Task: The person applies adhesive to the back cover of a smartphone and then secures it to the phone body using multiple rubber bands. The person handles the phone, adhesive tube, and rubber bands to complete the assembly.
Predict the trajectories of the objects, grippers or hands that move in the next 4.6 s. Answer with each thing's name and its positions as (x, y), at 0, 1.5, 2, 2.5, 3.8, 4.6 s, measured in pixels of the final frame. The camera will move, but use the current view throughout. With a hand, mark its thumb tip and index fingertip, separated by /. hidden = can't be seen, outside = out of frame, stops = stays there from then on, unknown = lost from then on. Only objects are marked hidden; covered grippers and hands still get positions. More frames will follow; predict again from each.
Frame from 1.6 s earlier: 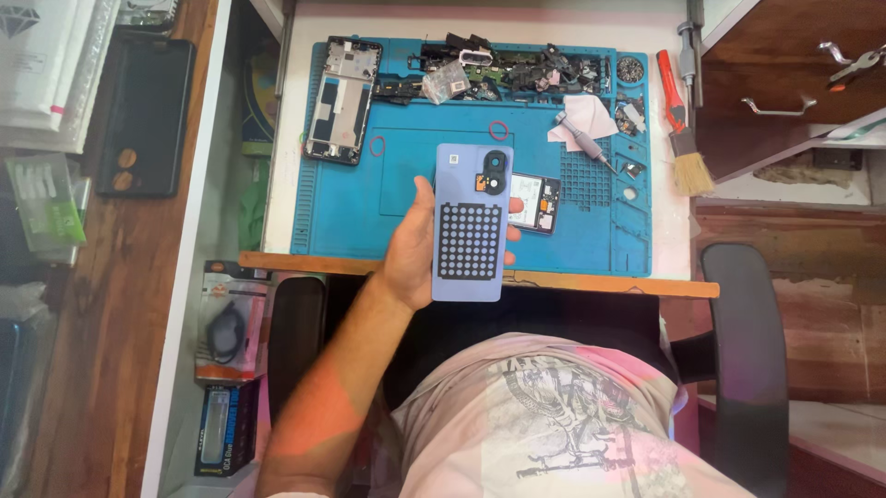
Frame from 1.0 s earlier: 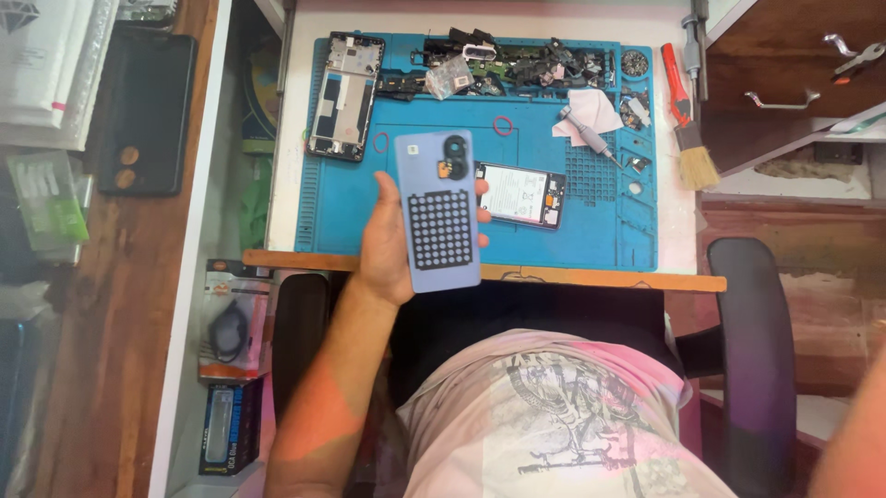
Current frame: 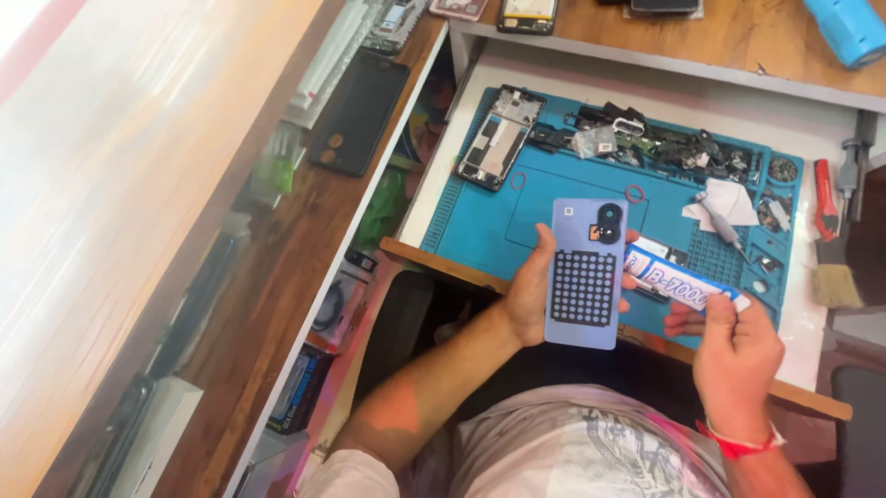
lavender phone back cover: (586, 274) (533, 242) (588, 286) (601, 299) stops
blue and white B-7000 glue tube: (681, 284) (715, 301) (695, 301) (687, 293) (682, 298) (671, 312)
left hand: (534, 220)/(623, 239) (499, 193)/(559, 203) (567, 232)/(630, 258) (581, 249)/(644, 285) (576, 247)/(641, 281) (575, 244)/(643, 275)
right hand: (714, 295)/(695, 296) (732, 315)/(716, 289) (689, 321)/(698, 284) (680, 305)/(692, 273) (684, 303)/(692, 280) (677, 319)/(679, 293)

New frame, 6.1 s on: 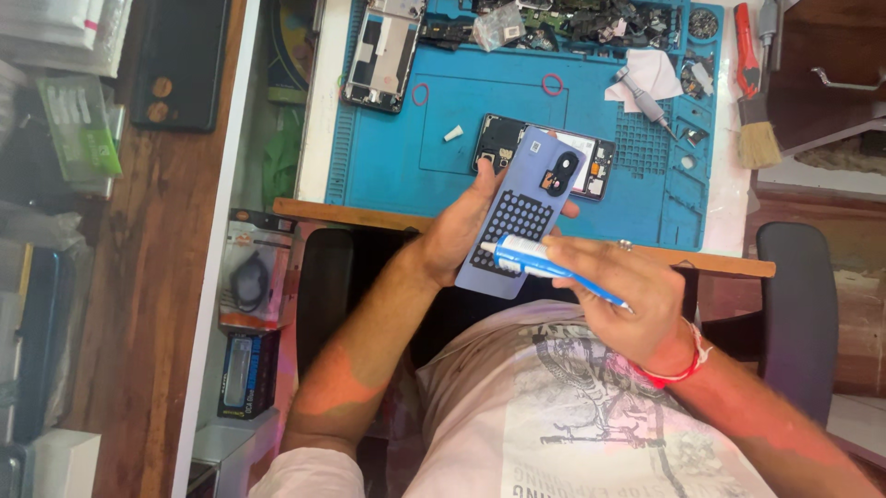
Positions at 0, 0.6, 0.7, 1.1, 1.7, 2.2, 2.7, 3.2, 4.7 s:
lavender phone back cover: (521, 213) (518, 212) (517, 211) (517, 210) (438, 164) (440, 162) (438, 162) (438, 164) (429, 161)
blue and white B-7000 glue tube: (554, 267) (538, 285) (533, 288) (532, 297) (556, 284) (551, 284) (550, 280) (551, 276) (574, 254)
left hand: (479, 157)/(563, 174) (481, 160)/(555, 173) (481, 160)/(555, 172) (482, 159)/(555, 170) (375, 155)/(438, 103) (376, 153)/(443, 106) (375, 154)/(439, 108) stops
right hand: (573, 264)/(557, 239) (557, 288)/(537, 264) (552, 293)/(532, 270) (551, 303)/(527, 278) (559, 294)/(558, 262) (549, 288)/(548, 261) (550, 284)/(548, 256) (557, 276)/(553, 251) (571, 253)/(577, 230)

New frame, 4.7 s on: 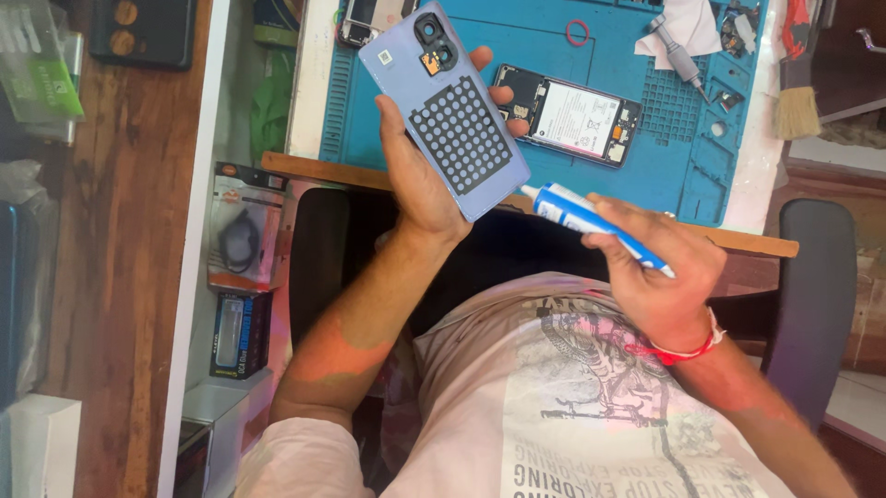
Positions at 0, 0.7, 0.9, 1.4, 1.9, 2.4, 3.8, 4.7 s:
lavender phone back cover: (444, 112) (450, 112) (449, 112) (461, 120) (472, 118) (474, 120) (497, 134) (507, 141)
blue and white B-7000 glue tube: (598, 227) (602, 210) (602, 225) (591, 209) (590, 186) (589, 198) (607, 155) (616, 150)
left hand: (376, 99)/(452, 48) (383, 93)/(465, 53) (387, 92)/(470, 55) (399, 90)/(489, 62) (408, 82)/(496, 43) (415, 78)/(503, 39) (445, 84)/(529, 52) (462, 96)/(544, 71)
right hand: (595, 225)/(605, 200) (600, 211)/(608, 186) (598, 219)/(605, 196) (592, 208)/(599, 183) (593, 198)/(599, 170) (599, 202)/(600, 177) (617, 168)/(622, 134) (631, 148)/(638, 113)

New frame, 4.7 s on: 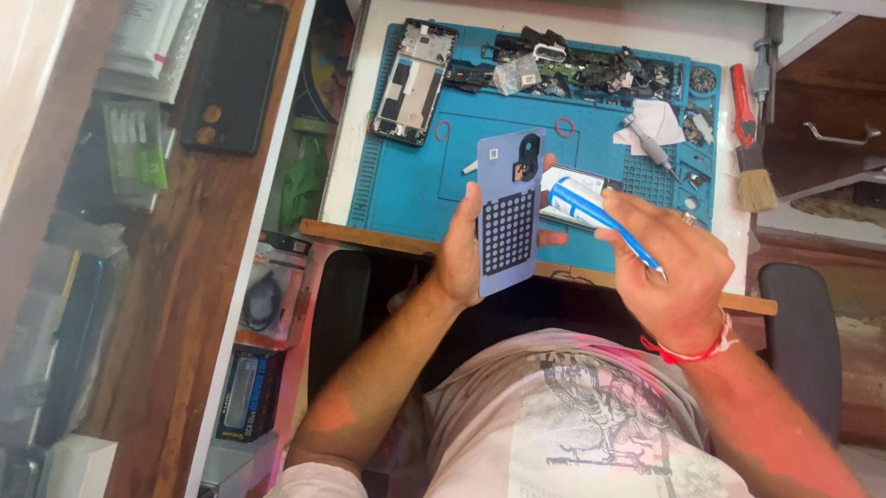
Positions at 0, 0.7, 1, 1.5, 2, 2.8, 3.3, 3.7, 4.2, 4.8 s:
lavender phone back cover: (508, 213) (511, 216) (511, 221) (514, 220) (515, 221) stops
blue and white B-7000 glue tube: (598, 219) (610, 206) (614, 197) (614, 189) (610, 189) (599, 188) (584, 192) (579, 192) (570, 193) (624, 212)
left hand: (469, 179)/(535, 158) (472, 184)/(541, 167) (473, 186)/(542, 166) (473, 185)/(548, 177) (471, 186)/(545, 176) (470, 183)/(549, 181) (474, 184)/(546, 181) (478, 186)/(548, 187) stops
right hand: (611, 217)/(612, 190) (614, 199)/(622, 173) (613, 193)/(626, 167) (612, 191)/(630, 164) (606, 190)/(624, 166) (600, 188)/(610, 166) (590, 189)/(600, 168) (581, 195)/(594, 171) (571, 193)/(583, 170) (664, 205)/(628, 196)

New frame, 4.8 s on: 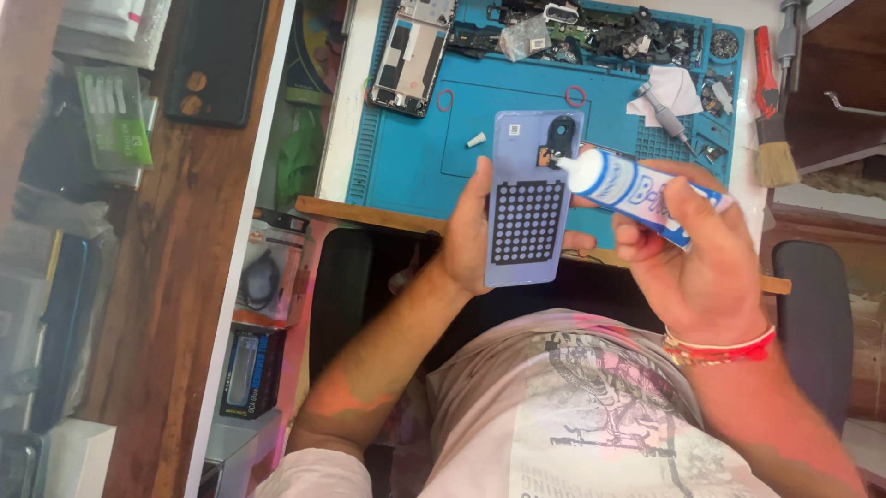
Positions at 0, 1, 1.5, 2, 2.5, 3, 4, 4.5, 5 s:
lavender phone back cover: (530, 199) (443, 146) (450, 143) (476, 159) (458, 149) (464, 151) (472, 159) (487, 173) (491, 176)
blue and white B-7000 glue tube: (641, 191) (816, 87) (808, 127) (778, 152) (784, 154) (776, 156) (760, 153) (746, 155) (745, 157)
left hand: (480, 152)/(565, 166) (380, 117)/(456, 80) (388, 111)/(470, 81) (417, 122)/(499, 96) (399, 115)/(480, 83) (404, 116)/(486, 86) (410, 120)/(493, 94) (428, 126)/(512, 115) (433, 126)/(519, 119)
right hand: (684, 184)/(645, 174) (876, 75)/(805, 69) (842, 126)/(804, 111) (805, 151)/(782, 143) (817, 153)/(787, 147) (812, 154)/(783, 147) (822, 144)/(759, 140) (800, 149)/(743, 140) (798, 151)/(739, 139)

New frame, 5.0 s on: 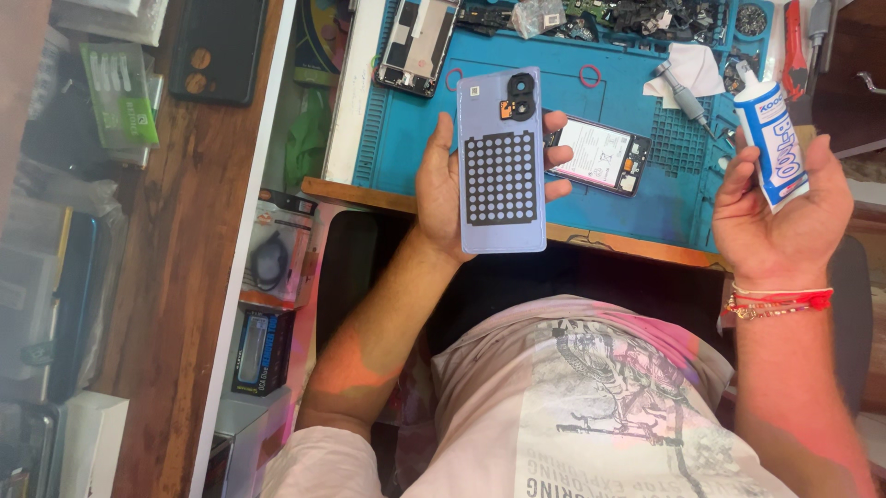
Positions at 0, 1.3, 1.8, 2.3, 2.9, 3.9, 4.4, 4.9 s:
lavender phone back cover: (501, 160) (491, 151) (473, 149) (475, 151) (589, 166) (686, 166) (761, 144) (737, 142)
blue and white B-7000 glue tube: (773, 138) hidden (739, 21) outside outside stops
open phone body with white battery: (592, 154) (592, 154) (592, 154) (592, 154) (592, 154) (560, 168) (628, 136) (572, 122)
left hand: (442, 109)/(531, 100) (428, 92)/(512, 89) (417, 96)/(498, 77) (417, 102)/(497, 80) (525, 121)/(581, 51) (503, 195)/(546, 112) (639, 156)/(635, 37) (536, 54)/(544, 25)

